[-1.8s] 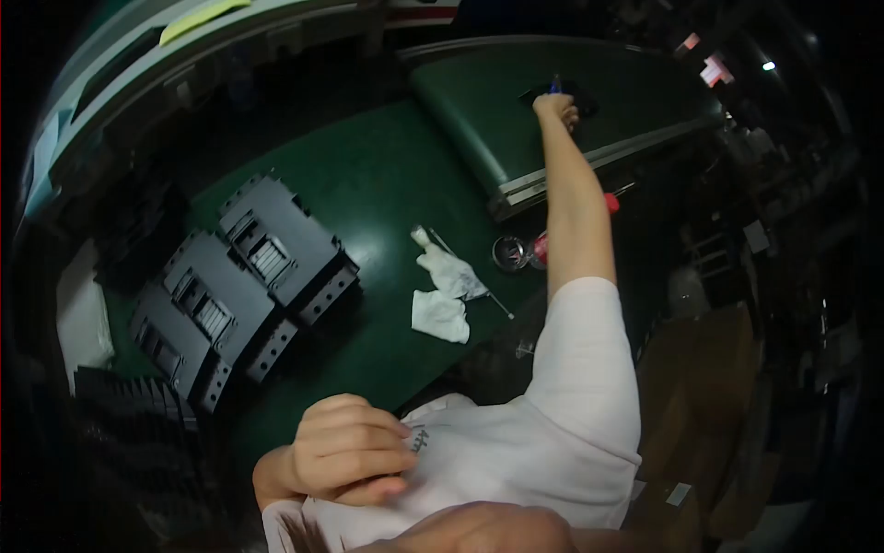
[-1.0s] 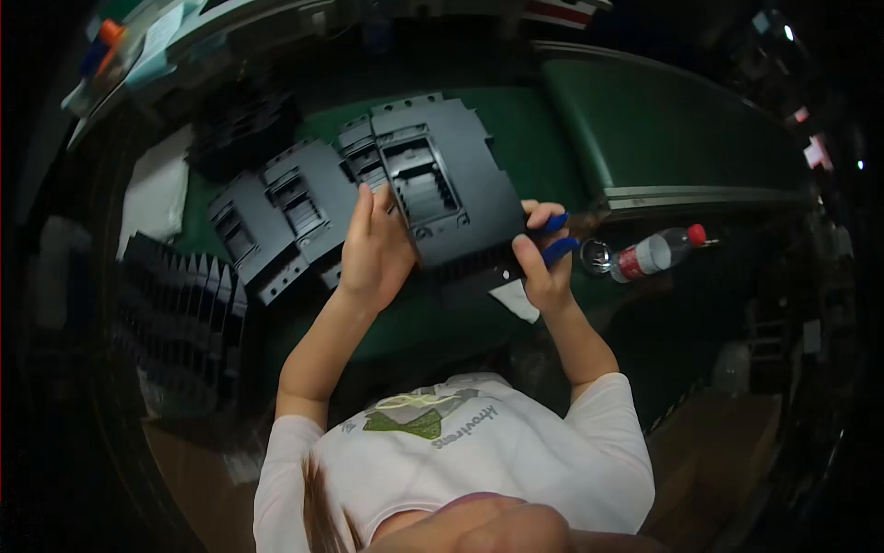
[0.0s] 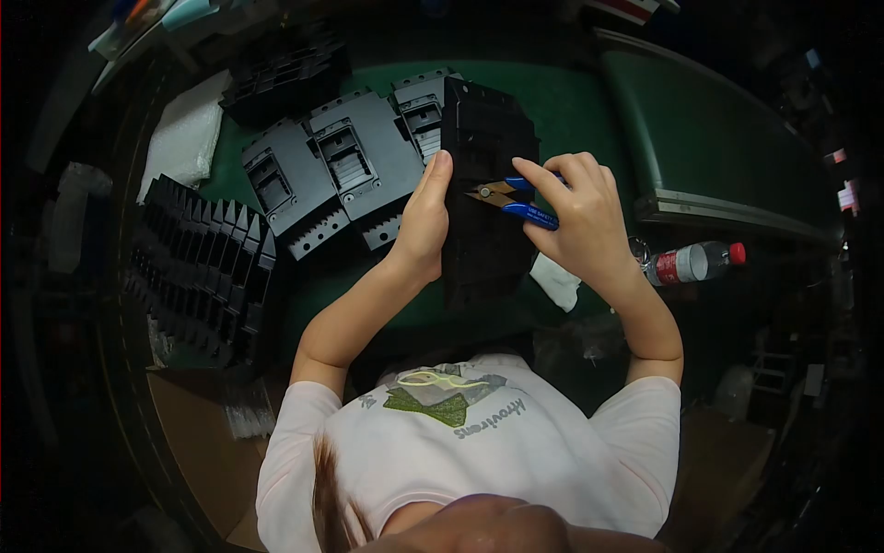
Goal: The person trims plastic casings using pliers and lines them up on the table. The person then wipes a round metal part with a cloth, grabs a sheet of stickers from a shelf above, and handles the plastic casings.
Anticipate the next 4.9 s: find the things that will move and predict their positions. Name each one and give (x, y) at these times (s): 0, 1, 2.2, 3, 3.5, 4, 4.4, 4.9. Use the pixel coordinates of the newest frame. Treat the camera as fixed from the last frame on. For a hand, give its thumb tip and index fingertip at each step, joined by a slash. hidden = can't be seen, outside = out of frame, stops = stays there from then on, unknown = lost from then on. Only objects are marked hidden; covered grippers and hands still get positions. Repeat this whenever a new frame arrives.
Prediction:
black plastic casing: (488, 191) (491, 185) (539, 249) (561, 265) (569, 274) (488, 213) (385, 316) (462, 321)
blue-handled pliers: (514, 199) (535, 208) hidden hidden hidden (516, 220) stops
thin metal rod: (602, 255) (602, 255) (597, 212) hidden hidden (596, 171) (604, 214) (604, 214)
left hand: (440, 147)/(484, 149) (429, 137)/(479, 137) (506, 209)/(503, 155) (521, 241)/(527, 167) (532, 249)/(534, 180) (430, 242)/(385, 153) (363, 354)/(324, 312) (447, 363)/(454, 338)
right hand: (534, 214)/(524, 165) (535, 220)/(552, 190) (600, 196)/(597, 172) (578, 223)/(598, 200) (570, 214)/(583, 190) (597, 177)/(594, 171) (518, 281)/(515, 251) (483, 299)/(477, 297)

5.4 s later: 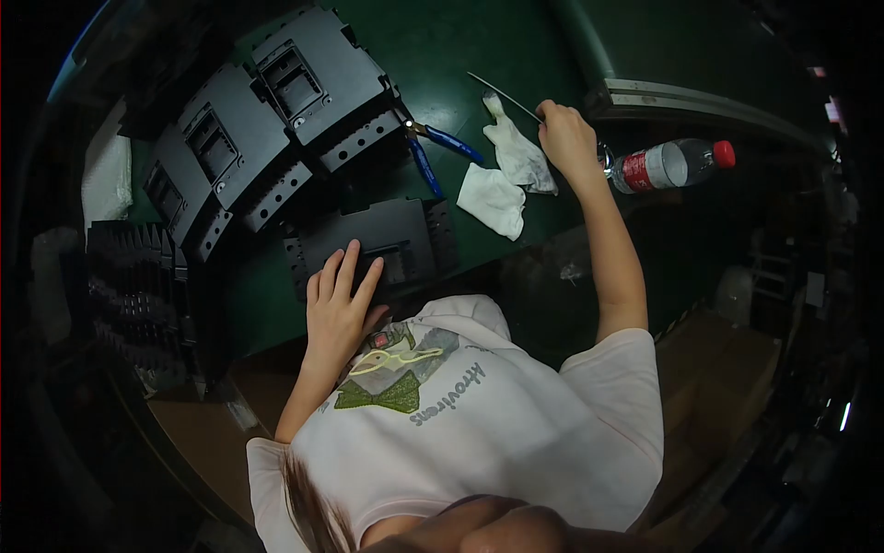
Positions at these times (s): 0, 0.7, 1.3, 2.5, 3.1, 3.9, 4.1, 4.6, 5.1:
white cloth-wrapped applicator: (515, 149) (506, 159) (581, 205) (588, 221) (589, 223) (597, 220) (594, 220) (588, 219) (581, 220)
round metal tin: (604, 159) (604, 159) (604, 159) (604, 159) (590, 153) (590, 154) (589, 154) (593, 152) (586, 164)
left hand: (378, 310)/(378, 263) (380, 306)/(389, 254) (445, 269)/(460, 213) (560, 165)/(574, 120) (566, 175)/(587, 124) (569, 173)/(588, 132) (568, 174)/(584, 136) (578, 164)/(585, 125) (582, 156)/(577, 139)
right hand: (547, 120)/(545, 108) (486, 109)/(490, 99) (595, 156)/(599, 156) (608, 173)/(616, 160) (599, 167)/(608, 158) (603, 179)/(604, 167) (596, 174)/(597, 161) (614, 176)/(611, 167) (610, 174)/(608, 166)

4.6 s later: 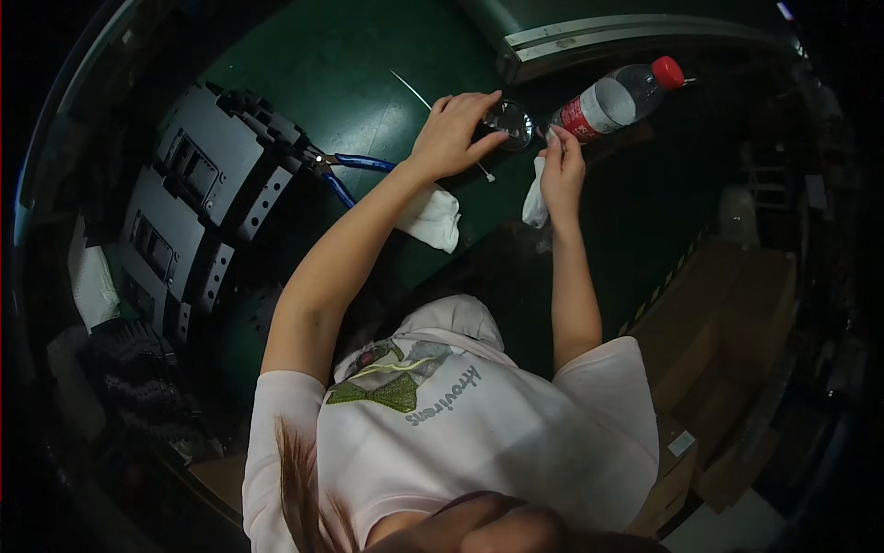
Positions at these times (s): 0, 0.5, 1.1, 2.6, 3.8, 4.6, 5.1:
round metal tin: (508, 124) (510, 136) (512, 138) (442, 164) (421, 173) (424, 180) (441, 183)
left hand: (504, 140)/(500, 94) (510, 127)/(502, 109) (506, 165)/(507, 107) (465, 224)/(442, 149) (416, 190)/(412, 179) (414, 194)/(420, 169) (421, 212)/(449, 165)
right hand: (552, 138)/(548, 129) (547, 138)/(544, 128) (547, 137)/(546, 128) (500, 144)/(447, 119) (458, 173)/(443, 128) (471, 169)/(443, 136) (476, 174)/(443, 123)

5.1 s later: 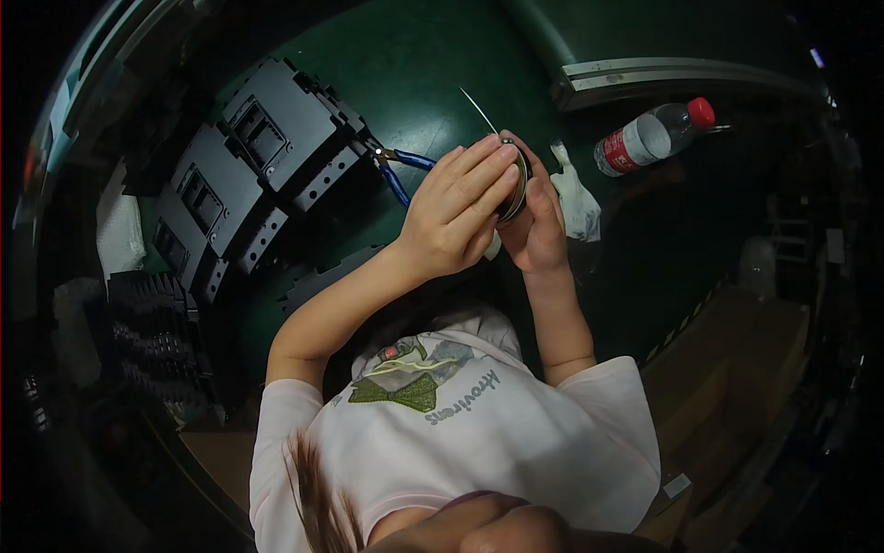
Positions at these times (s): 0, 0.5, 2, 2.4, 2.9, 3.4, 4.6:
round metal tin: (508, 180) (504, 172) (507, 197) (519, 203) (534, 203) (526, 194) (547, 147)
left hand: (481, 207)/(515, 167) (496, 207)/(503, 146) (510, 258)/(523, 175) (517, 253)/(533, 182) (511, 264)/(532, 196) (503, 247)/(488, 147) (543, 173)/(536, 116)
right hand: (536, 179)/(509, 132) (544, 167)/(500, 134) (554, 198)/(508, 157) (565, 199)/(512, 159) (585, 202)/(522, 153) (579, 187)/(510, 151) (579, 174)/(583, 162)

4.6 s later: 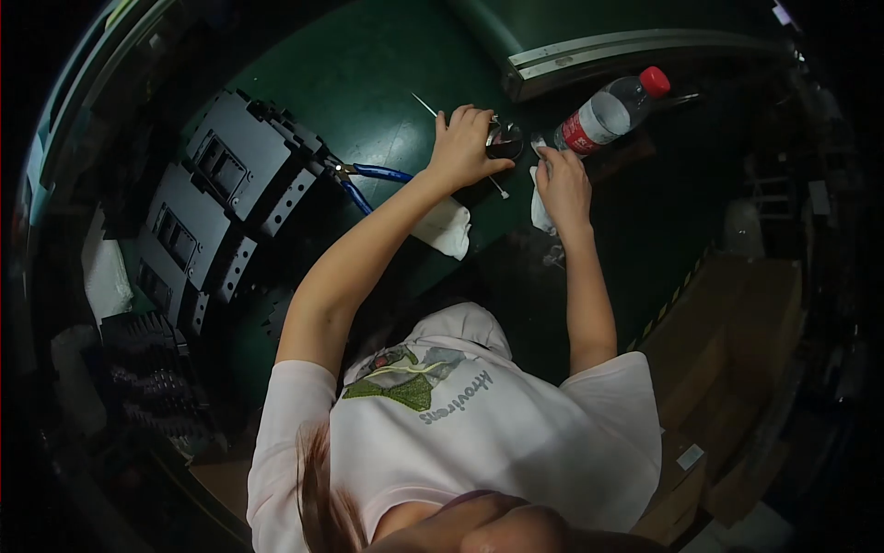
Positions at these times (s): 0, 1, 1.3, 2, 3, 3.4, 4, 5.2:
black plastic casing: (303, 299) (303, 299) (303, 299) (303, 299) (303, 299) (306, 316) (301, 338) (283, 339)
white cloth-wrapped applicator: (540, 198) (526, 216) (534, 215) (539, 215) (494, 233) (420, 279) (424, 290) (406, 284)
left hand: (504, 166)/(489, 110) (488, 161)/(499, 131) (487, 160)/(498, 132) (491, 162)/(499, 133) (382, 298)/(376, 223) (354, 340)/(325, 274) (327, 360)/(325, 301) (335, 346)/(330, 325)
right hand: (540, 162)/(543, 150) (509, 165)/(503, 151) (514, 164)/(507, 154) (522, 166)/(514, 157) (513, 180)/(497, 166) (410, 250)/(395, 247) (401, 262)/(396, 262) (393, 279)/(393, 266)

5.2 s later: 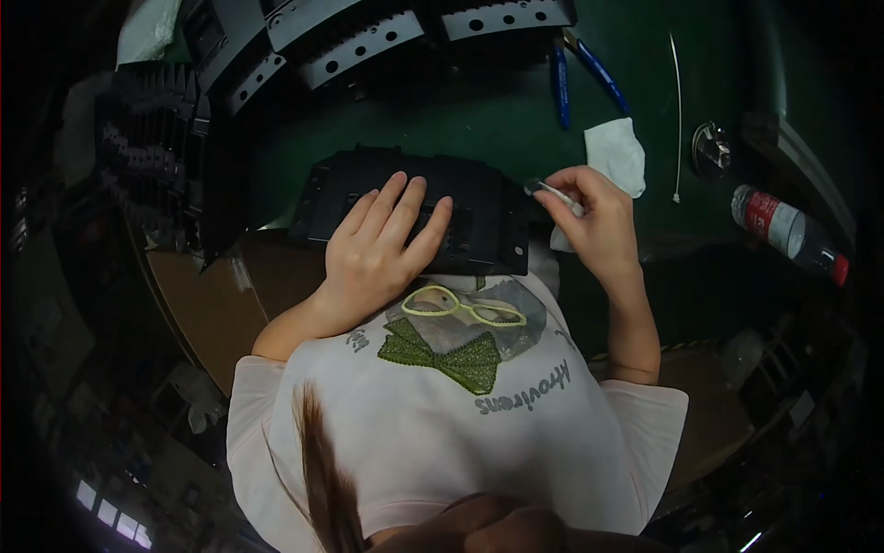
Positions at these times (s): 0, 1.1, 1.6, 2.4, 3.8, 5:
black plastic casing: (414, 214) (407, 204) (426, 211) (433, 209) (581, 237) (659, 174)
thin metal rod: (678, 118) (678, 118) (678, 118) (678, 118) (678, 118) (720, 223)
white cloth-wrapped applicator: (564, 214) (562, 202) (402, 150) (451, 163) (747, 68) outside
left hand: (428, 225)/(446, 200) (424, 215)/(438, 185) (496, 265)/(502, 233) (494, 265)/(499, 232) (563, 223)/(590, 233) (550, 141)/(557, 53)
right hand: (547, 195)/(557, 180) (543, 166)/(559, 167) (411, 155)/(414, 141) (462, 145)/(485, 142) (720, 71)/(732, 83) (669, 239)/(658, 187)

